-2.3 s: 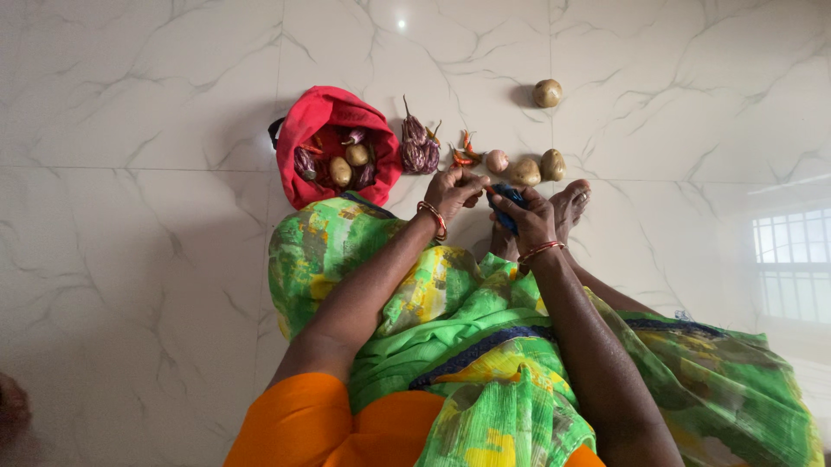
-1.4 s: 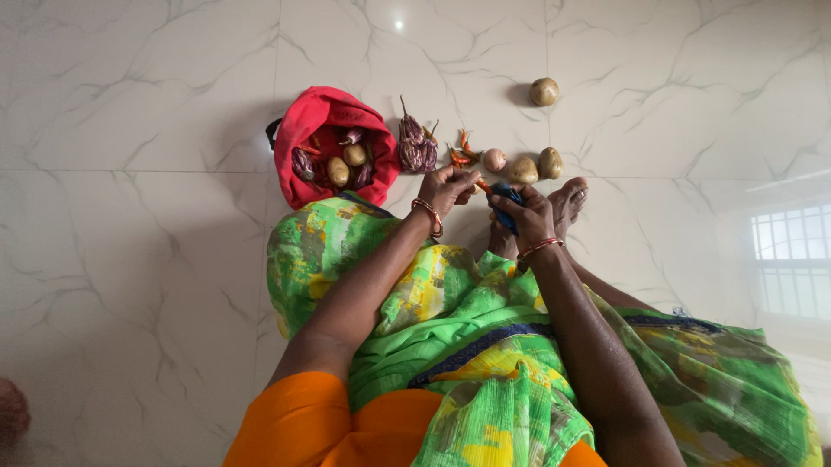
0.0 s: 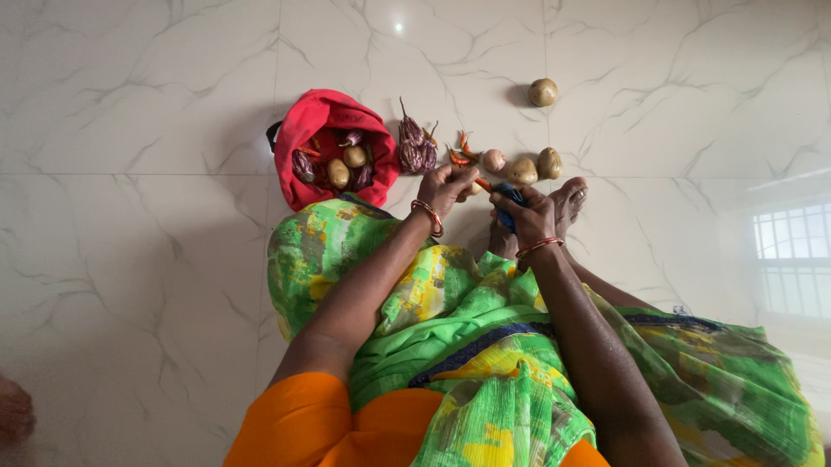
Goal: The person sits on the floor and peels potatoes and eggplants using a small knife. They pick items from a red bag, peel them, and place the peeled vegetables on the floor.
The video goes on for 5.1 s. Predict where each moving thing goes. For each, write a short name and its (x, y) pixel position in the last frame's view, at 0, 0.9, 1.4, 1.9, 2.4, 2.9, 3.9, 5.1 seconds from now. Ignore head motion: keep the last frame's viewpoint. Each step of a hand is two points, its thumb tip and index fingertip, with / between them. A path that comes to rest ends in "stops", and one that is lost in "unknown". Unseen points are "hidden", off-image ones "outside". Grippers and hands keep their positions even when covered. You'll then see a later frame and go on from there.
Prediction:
small blue cloth: (506, 202) (492, 211) (487, 207) (507, 195) (493, 199) (493, 200) (494, 215) (489, 218)
red-orange chili pepper: (483, 184) (480, 185) (480, 186) (480, 187) hidden hidden (466, 170) (466, 170)
left hand: (475, 172)/(470, 180) (472, 176)/(472, 181) (482, 193)/(485, 190) (468, 172)/(468, 178) (472, 179)/(474, 183) (480, 188)/(480, 191) (433, 125)/(429, 116) (355, 171)/(343, 167)
right hand: (497, 197)/(499, 190) (488, 199)/(485, 188) (487, 197)/(482, 182) (510, 188)/(507, 175) (488, 204)/(488, 191) (486, 203)/(485, 186) (491, 221)/(488, 213) (487, 227)/(485, 218)

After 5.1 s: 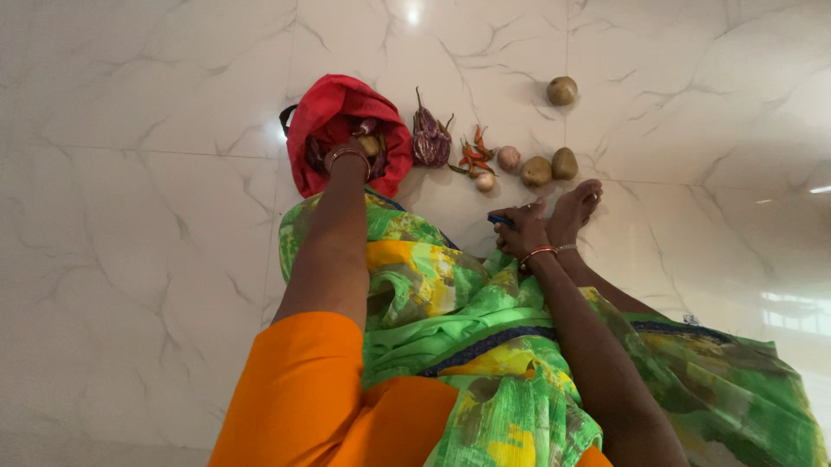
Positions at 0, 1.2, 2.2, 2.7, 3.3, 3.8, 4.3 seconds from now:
small blue cloth: (500, 218) (506, 213) (490, 201) (485, 197) (494, 198) (490, 200) (486, 202)
small purple eggplant: (378, 165) hidden (483, 224) (478, 219) stops
left hand: (367, 162)/(355, 158) (373, 167)/(366, 159) (482, 208)/(492, 215) (475, 203)/(486, 207) (476, 200)/(487, 208) (474, 198)/(482, 212) (468, 196)/(483, 206)
right hand: (497, 227)/(495, 218) (498, 222)/(497, 208) (498, 221)/(497, 196) (493, 218)/(492, 191) (504, 220)/(499, 193) (503, 223)/(496, 195) (501, 224)/(492, 198)

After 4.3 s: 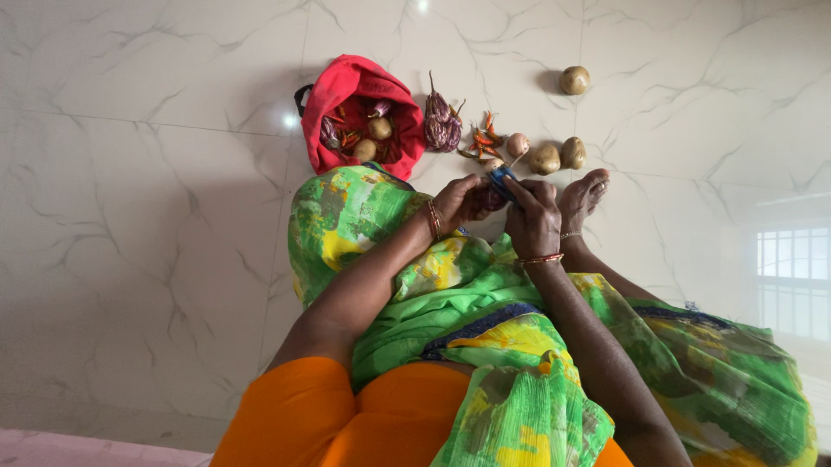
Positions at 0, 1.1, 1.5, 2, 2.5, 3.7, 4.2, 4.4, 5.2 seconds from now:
small blue cloth: (501, 182) (499, 178) (494, 177) (499, 177) (502, 175) (483, 178) (492, 177) (499, 174) (505, 173)
left hand: (481, 176)/(495, 187) (486, 172)/(496, 181) (484, 172)/(496, 175) (483, 173)/(496, 168) (484, 173)/(497, 177) (475, 167)/(491, 166) (480, 170)/(493, 181) (487, 176)/(495, 187) (491, 183)/(502, 184)
right hand: (516, 205)/(508, 178) (514, 205)/(505, 176) (510, 205)/(499, 179) (513, 203)/(502, 174) (514, 206)/(505, 173) (504, 204)/(490, 177) (508, 203)/(497, 172) (513, 201)/(505, 168) (508, 187)/(511, 165)

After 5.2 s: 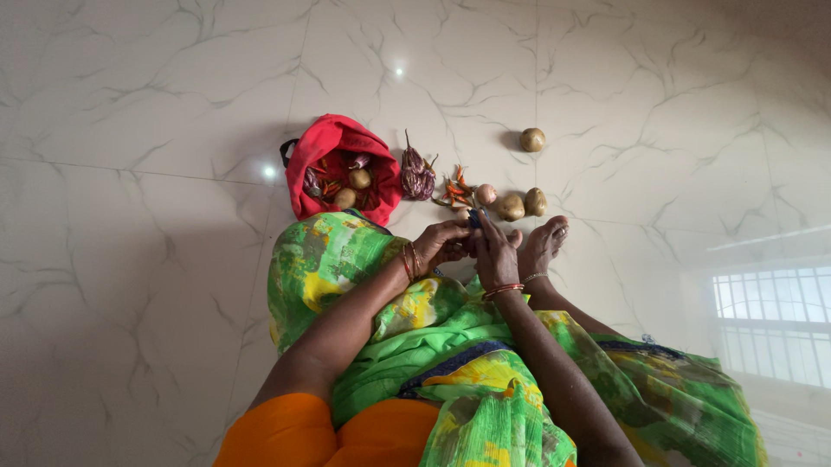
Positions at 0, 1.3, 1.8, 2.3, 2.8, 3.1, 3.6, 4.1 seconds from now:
small blue cloth: (475, 221) (477, 225) (482, 230) (482, 236) (473, 230) (466, 223) (472, 224) (463, 221)
left hand: (463, 229)/(473, 230) (465, 234)/(469, 225) (471, 242)/(472, 225) (469, 243)/(472, 232) (467, 237)/(475, 237) (461, 234)/(468, 229) (467, 239)/(475, 236) (458, 228)/(460, 219)
right hand: (478, 233)/(481, 213) (481, 231)/(477, 226) (488, 228)/(478, 229) (491, 226)/(479, 231) (479, 236)/(476, 227) (468, 243)/(467, 221) (476, 232)/(474, 214) (470, 238)/(469, 221)

